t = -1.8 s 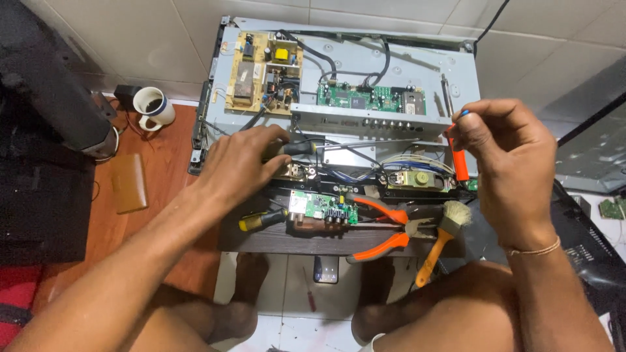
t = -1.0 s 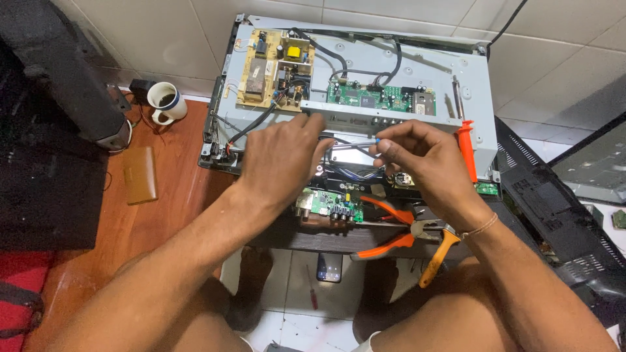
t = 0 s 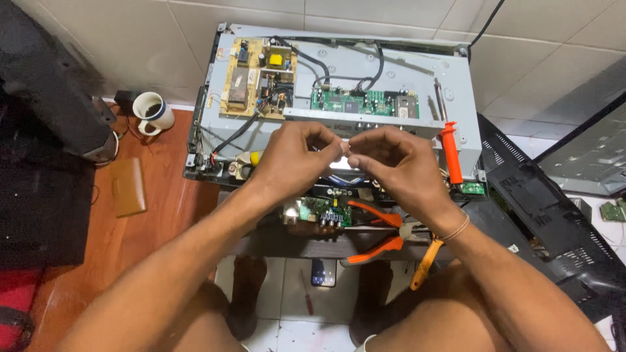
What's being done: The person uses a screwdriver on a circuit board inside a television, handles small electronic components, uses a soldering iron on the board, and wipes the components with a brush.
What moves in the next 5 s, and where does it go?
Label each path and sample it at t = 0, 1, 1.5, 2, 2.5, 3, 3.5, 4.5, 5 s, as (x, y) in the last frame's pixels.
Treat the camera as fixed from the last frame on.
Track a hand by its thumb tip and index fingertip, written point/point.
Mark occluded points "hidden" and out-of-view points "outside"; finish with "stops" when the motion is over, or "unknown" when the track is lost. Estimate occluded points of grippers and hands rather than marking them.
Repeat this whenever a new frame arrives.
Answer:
small blue electronic component: (345, 148) (353, 149) (348, 148) (349, 154) (348, 157) (358, 154) hidden hidden hidden
left hand: (341, 142)/(343, 144) (347, 149)/(349, 149) (344, 147)/(344, 151) (342, 156)/(344, 156) (348, 157)/(344, 160) (348, 153)/(346, 156) (353, 152)/(349, 152) (344, 139)/(347, 139) (234, 76)/(236, 79)
right hand: (348, 162)/(348, 141) (357, 157)/(355, 144) (353, 158)/(351, 142) (354, 157)/(350, 147) (347, 171)/(346, 155) (361, 158)/(358, 155) (362, 154)/(360, 156) (366, 142)/(361, 147) (466, 122)/(463, 129)

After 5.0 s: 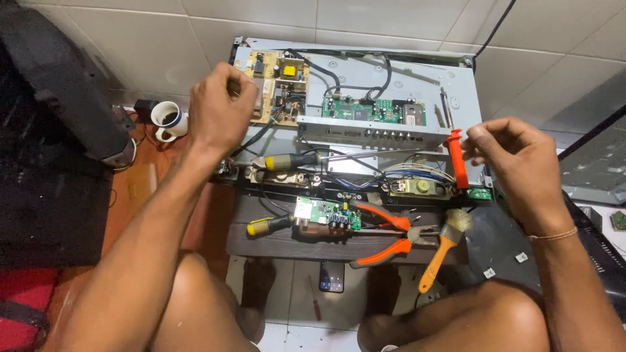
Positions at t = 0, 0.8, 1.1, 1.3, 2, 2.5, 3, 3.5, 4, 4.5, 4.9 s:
orange-handled soldering iron: (454, 138) (454, 138) (454, 138) (454, 138) (450, 139) (455, 139) (511, 99) (489, 87) (481, 84) (475, 84) (460, 86)
left hand: (248, 87)/(249, 90) (226, 88)/(224, 88) (224, 89)/(222, 89) (219, 86)/(215, 86) (221, 89)/(218, 88) (216, 92)/(211, 95) (209, 96)/(208, 96) (207, 100)/(206, 101) (216, 96)/(209, 97) (214, 93)/(208, 98) (211, 97)/(211, 95)
right hand: (471, 130)/(468, 137) (475, 145)/(476, 150) (476, 147)/(477, 153) (474, 148)/(476, 156) (440, 178)/(458, 189) (451, 176)/(458, 184) (501, 146)/(494, 145) (520, 127)/(496, 126) (521, 128)/(492, 125) (510, 132)/(484, 128) (488, 138)/(473, 127)

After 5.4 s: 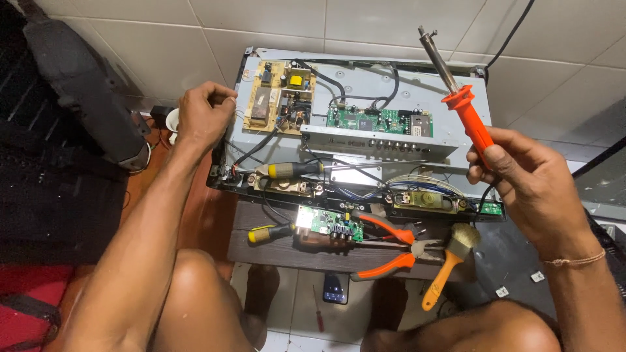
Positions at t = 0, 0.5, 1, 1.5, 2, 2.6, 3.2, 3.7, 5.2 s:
orange-handled soldering iron: (460, 100) (448, 105) (444, 108) (440, 110) (455, 110) (495, 129) (469, 140) (477, 142) (467, 154)
left hand: (230, 101)/(236, 98) (234, 99)/(236, 93) (235, 98)/(240, 97) (237, 100)/(240, 90) (233, 96)/(239, 93) (233, 99)/(238, 97) (234, 100)/(238, 97) (234, 102)/(235, 98) (331, 111)/(340, 106)
right hand: (489, 151)/(475, 136) (482, 153)/(469, 139) (479, 155)/(466, 141) (476, 154)/(464, 142) (482, 152)/(477, 137) (500, 171)/(510, 154) (472, 174)/(484, 164) (468, 178)/(477, 168) (419, 143)/(427, 120)

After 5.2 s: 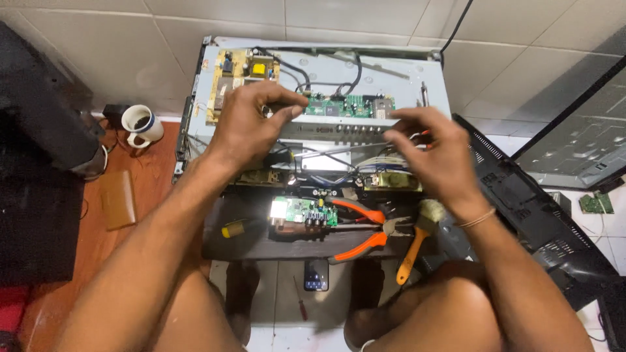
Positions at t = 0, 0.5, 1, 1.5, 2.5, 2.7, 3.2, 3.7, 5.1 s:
left hand: (295, 107)/(303, 102) (232, 83)/(231, 75) (335, 172)/(340, 160) (326, 180)/(332, 176) (340, 172)/(341, 164) (338, 171)/(340, 166) (340, 165)/(342, 164) (343, 169)/(343, 164) (256, 112)/(255, 112)
right hand: (383, 136)/(389, 113) (380, 120)/(380, 112) (337, 179)/(333, 161) (335, 182)/(326, 164) (350, 169)/(347, 170) (347, 167)/(343, 174) (351, 165)/(346, 174) (350, 165)/(347, 172) (406, 165)/(407, 157)

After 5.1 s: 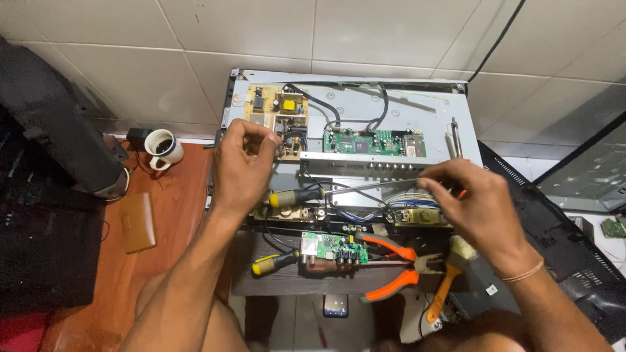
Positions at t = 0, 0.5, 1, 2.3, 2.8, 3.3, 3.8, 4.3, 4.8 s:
orange-handled soldering iron: (458, 152) (458, 152) (458, 152) (570, 137) (522, 125) (460, 110) (374, 90) (352, 100) (338, 101)
left hand: (272, 136)/(271, 136) (268, 148)/(263, 147) (276, 151)/(273, 147) (236, 122)/(233, 122) (234, 129)/(238, 119) (257, 124)/(260, 117) (268, 127)/(270, 122) (259, 133)/(268, 129) (264, 136)/(268, 147)
right hand: (422, 189)/(423, 181) (397, 215)/(395, 204) (533, 213)/(535, 213) (605, 186)/(593, 173) unknown

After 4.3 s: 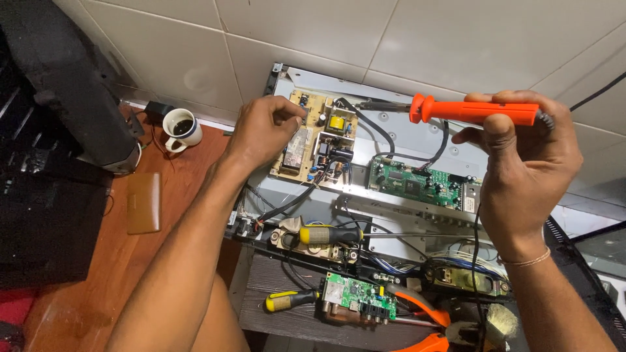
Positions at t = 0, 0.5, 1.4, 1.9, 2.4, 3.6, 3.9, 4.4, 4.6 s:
orange-handled soldering iron: (426, 109) (411, 108) (425, 104) (392, 98) (377, 81) (369, 83) (368, 81) (368, 78) (373, 79)
left hand: (295, 120)/(305, 117) (299, 124)/(301, 136) (299, 117)/(305, 118) (287, 107)/(295, 95) (298, 91)/(300, 86) (286, 81)/(289, 73) (277, 81)/(284, 73) (280, 82)/(283, 81) (272, 79)/(275, 81)
right hand: (499, 115)/(506, 103) (482, 117)/(488, 102) (499, 114)/(510, 100) (448, 106)/(458, 91) (418, 85)/(427, 70) (404, 81)/(412, 64) (406, 81)/(414, 63) (410, 78)/(421, 60) (423, 79)/(430, 65)

